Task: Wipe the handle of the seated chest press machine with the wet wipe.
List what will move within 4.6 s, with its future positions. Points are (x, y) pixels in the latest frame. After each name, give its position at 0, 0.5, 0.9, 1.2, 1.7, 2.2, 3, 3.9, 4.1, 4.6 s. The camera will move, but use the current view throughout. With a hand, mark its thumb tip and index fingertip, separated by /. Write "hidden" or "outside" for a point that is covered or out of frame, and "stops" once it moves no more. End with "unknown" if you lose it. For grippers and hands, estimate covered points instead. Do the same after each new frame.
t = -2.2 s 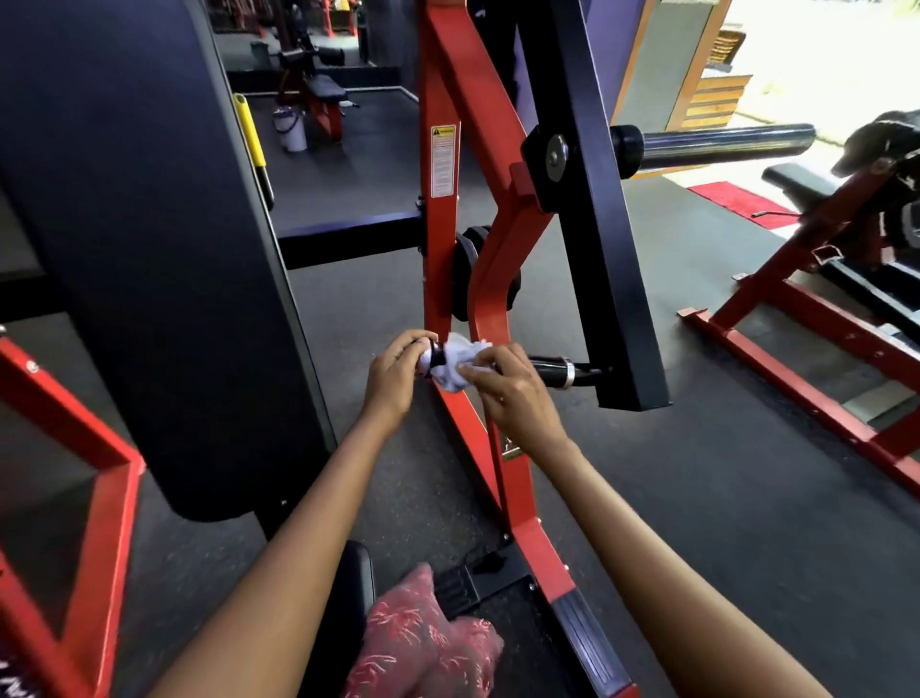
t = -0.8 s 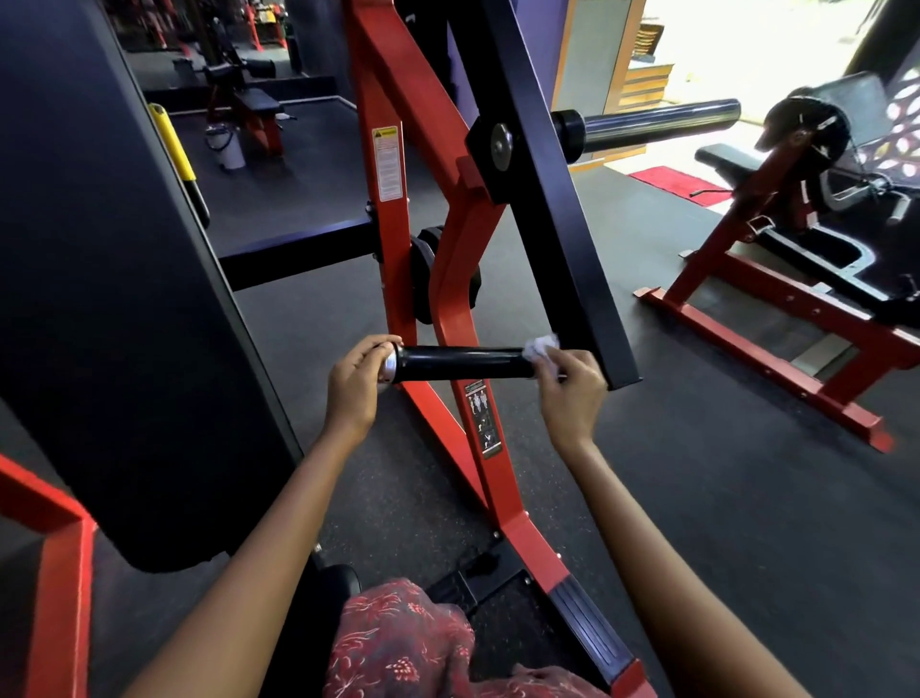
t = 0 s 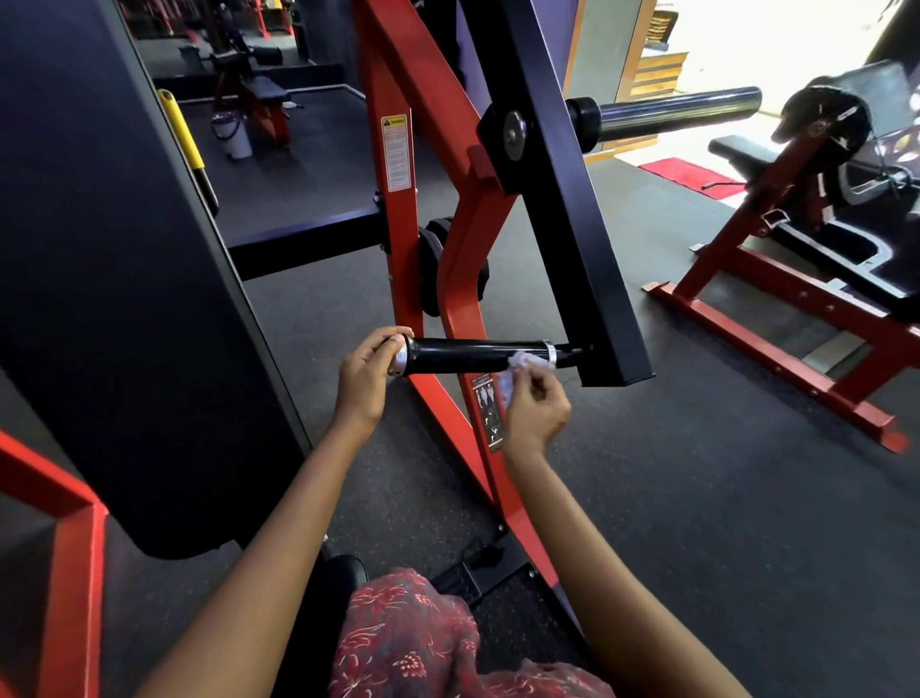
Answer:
white wet wipe: (517, 368) (424, 384) (398, 385) (484, 382) (533, 343) (531, 345) (426, 334) (525, 350) (531, 359) (514, 344)
left hand: (394, 339)/(411, 334) (395, 341)/(410, 335) (393, 342)/(409, 335) (393, 339)/(409, 334) (393, 340)/(409, 335) (393, 341)/(412, 337) (416, 361)/(411, 324) (426, 402)/(398, 331) stops
right hand: (513, 368)/(517, 364) (433, 381)/(430, 371) (399, 383)/(393, 364) (490, 387)/(502, 372) (529, 361)/(530, 336) (548, 366)/(537, 341) (445, 366)/(430, 338) (541, 341)/(524, 328) (533, 333)/(526, 326) (520, 354)/(526, 341)

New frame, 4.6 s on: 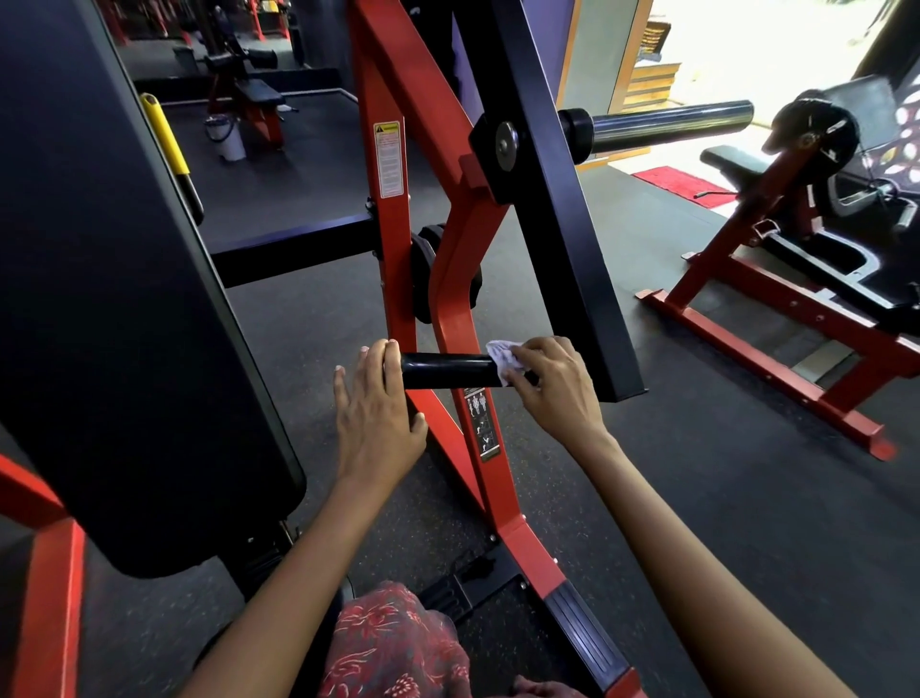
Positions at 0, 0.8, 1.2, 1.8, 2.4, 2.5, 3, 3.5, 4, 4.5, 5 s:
white wet wipe: (505, 358) (516, 352) (525, 354) (496, 353) (408, 371) (408, 370) (506, 354) (518, 356) (487, 351) (399, 347) (414, 372)
left hand: (416, 418)/(387, 345) (417, 417)/(387, 344) (418, 415)/(387, 343) (417, 414)/(389, 342) (404, 419)/(387, 346) (406, 419)/(387, 346) (409, 410)/(388, 342) (413, 405)/(388, 342) (424, 403)/(390, 343) (424, 381)/(383, 339) (422, 399)/(372, 343)
right hand: (511, 369)/(517, 354) (525, 353)/(512, 344) (541, 365)/(524, 351) (510, 353)/(497, 345) (430, 381)/(411, 361) (433, 388)/(411, 371) (530, 357)/(509, 348) (539, 358)/(514, 353) (504, 348)/(482, 347) (420, 342)/(398, 346) (441, 365)/(412, 363)

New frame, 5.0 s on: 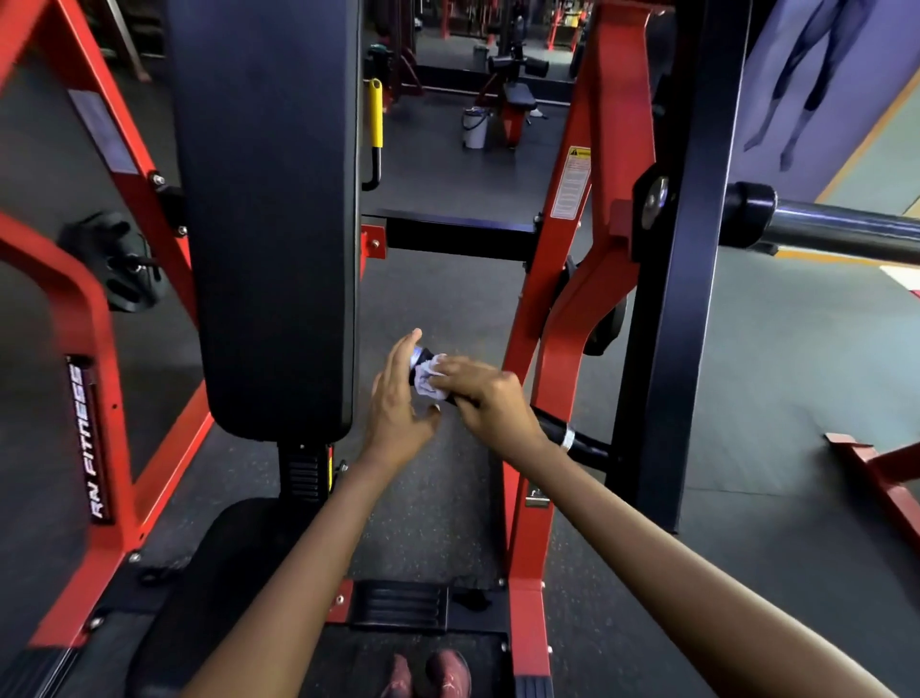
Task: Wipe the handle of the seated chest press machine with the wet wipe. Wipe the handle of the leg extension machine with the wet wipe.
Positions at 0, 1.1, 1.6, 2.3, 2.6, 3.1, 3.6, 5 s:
white wet wipe: (430, 377) (466, 376) (543, 412) (573, 437) (576, 439) (578, 522) outside outside
left hand: (437, 406)/(417, 335) (419, 407)/(429, 342) (489, 445)/(494, 366) (507, 461)/(492, 361) (507, 466)/(498, 363) (506, 535)/(527, 457) outside outside
right hand: (456, 383)/(434, 369) (497, 383)/(484, 396) (571, 426)/(549, 430) (599, 468)/(577, 447) (598, 471)/(585, 439) (594, 571)/(573, 558) outside outside

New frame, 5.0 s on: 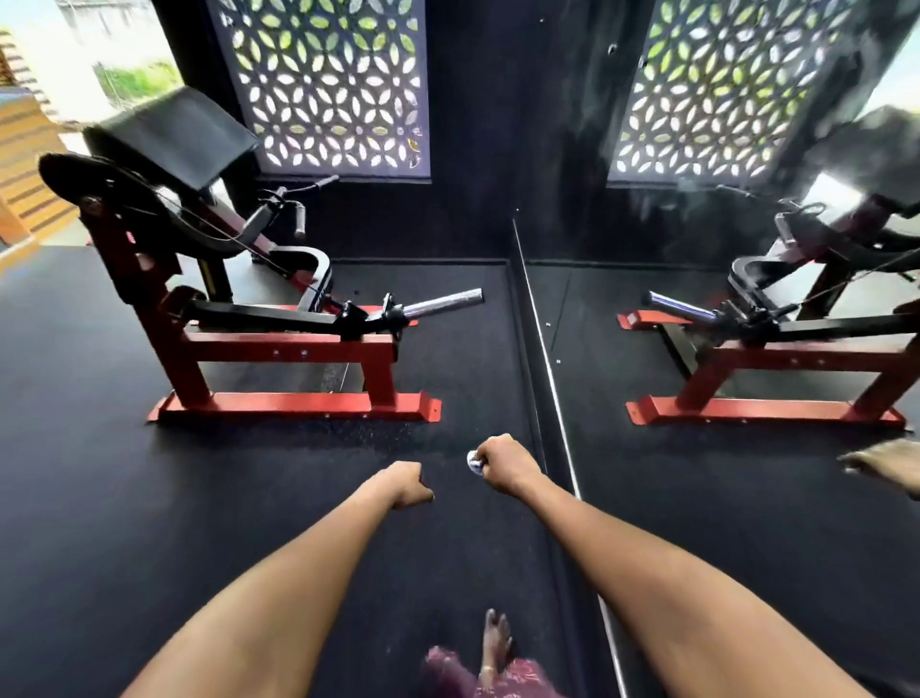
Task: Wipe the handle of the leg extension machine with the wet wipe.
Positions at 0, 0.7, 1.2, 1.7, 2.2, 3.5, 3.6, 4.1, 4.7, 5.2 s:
white wet wipe: (476, 462) (467, 277) (437, 228) (420, 215) (405, 222) (329, 199) (323, 202) (299, 209) (298, 226) (298, 224)
left hand: (430, 495)/(416, 487) (447, 306)/(437, 313) (423, 248)/(413, 252) (410, 237)/(399, 244) (405, 238)/(394, 245) (331, 214)/(318, 218) (329, 220)/(315, 223) (307, 233)/(292, 234) stops
right hand: (486, 461)/(493, 470) (477, 281)/(477, 283) (443, 229)/(446, 223) (424, 216)/(426, 207) (406, 222)/(411, 214) (336, 198)/(337, 199) (330, 200)/(328, 204) (306, 209)/(300, 211) (308, 223)/(301, 225) (304, 222)/(300, 225)

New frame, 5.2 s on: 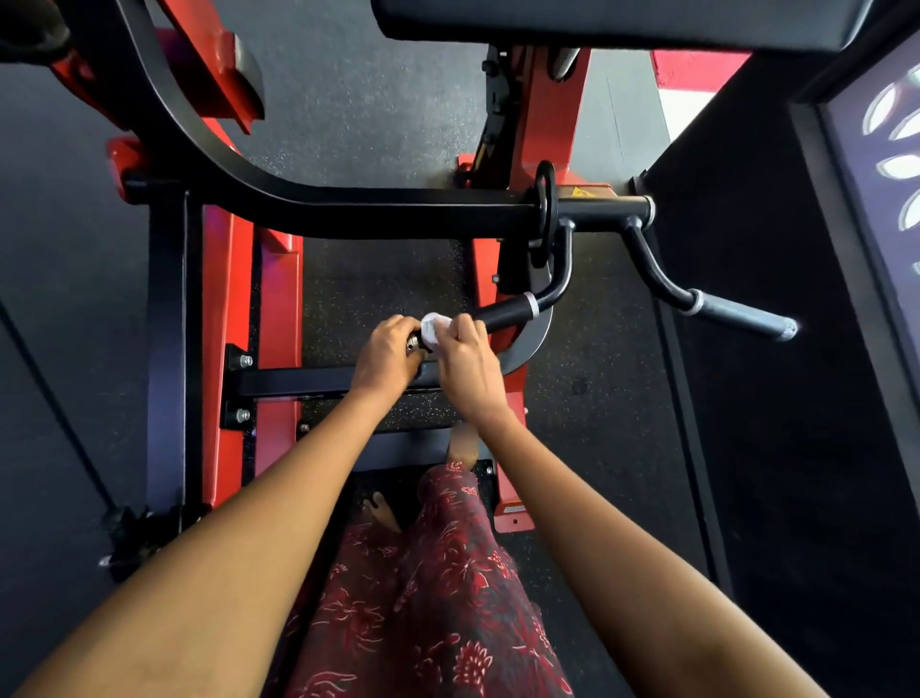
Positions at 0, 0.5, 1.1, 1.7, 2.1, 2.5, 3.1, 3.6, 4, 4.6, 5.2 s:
white wet wipe: (433, 330) (468, 326) (487, 304) (441, 339) (444, 341) (460, 326) (465, 317) (503, 316) (504, 317) (485, 308) (472, 324)
left hand: (416, 355)/(419, 330) (421, 353)/(419, 324) (421, 354)/(419, 325) (410, 358)/(416, 325) (405, 360)/(410, 322) (406, 359)/(413, 321) (440, 380)/(427, 308) (430, 395)/(423, 306) (422, 390)/(423, 306) stops
right hand: (441, 343)/(442, 332) (496, 334)/(485, 312) (495, 318)/(484, 309) (454, 344)/(446, 331) (456, 351)/(449, 339) (475, 340)/(464, 321) (478, 373)/(470, 309) (507, 367)/(501, 306) (497, 354)/(505, 296) (448, 337)/(469, 286) (459, 358)/(466, 307)

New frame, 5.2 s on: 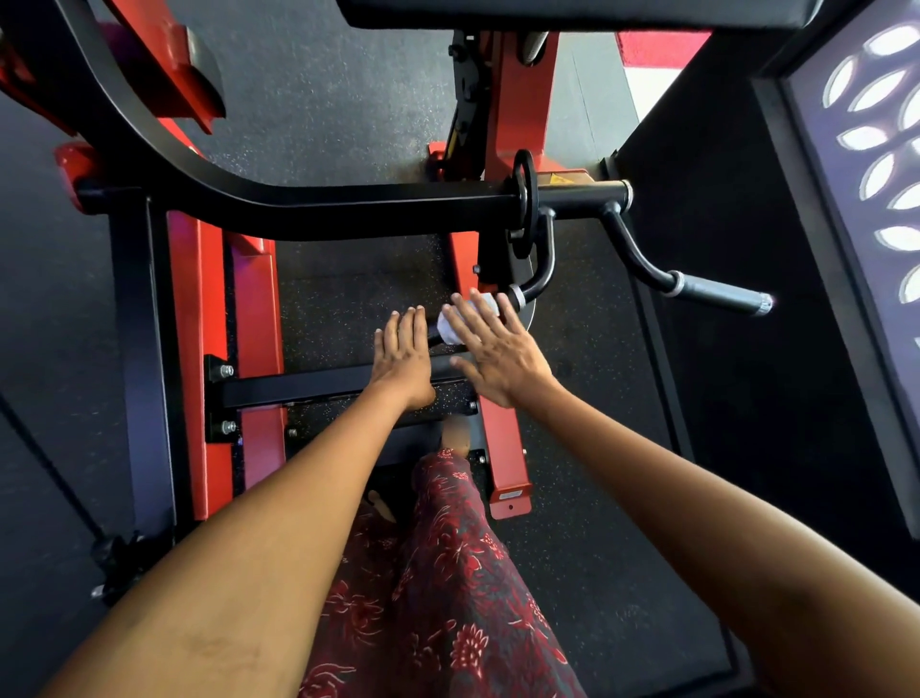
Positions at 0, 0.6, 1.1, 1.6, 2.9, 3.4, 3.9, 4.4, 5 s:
white wet wipe: (460, 319) (494, 309) (487, 311) (504, 304) (495, 309) (522, 297) (516, 303) (496, 313) (518, 280)
right hand: (450, 355)/(453, 303) (477, 333)/(493, 285) (500, 314)/(470, 281) (531, 304)/(499, 270) (519, 311)/(497, 273) (541, 300)/(525, 265) (520, 318)/(522, 299) (487, 322)/(486, 313) (530, 288)/(523, 281)

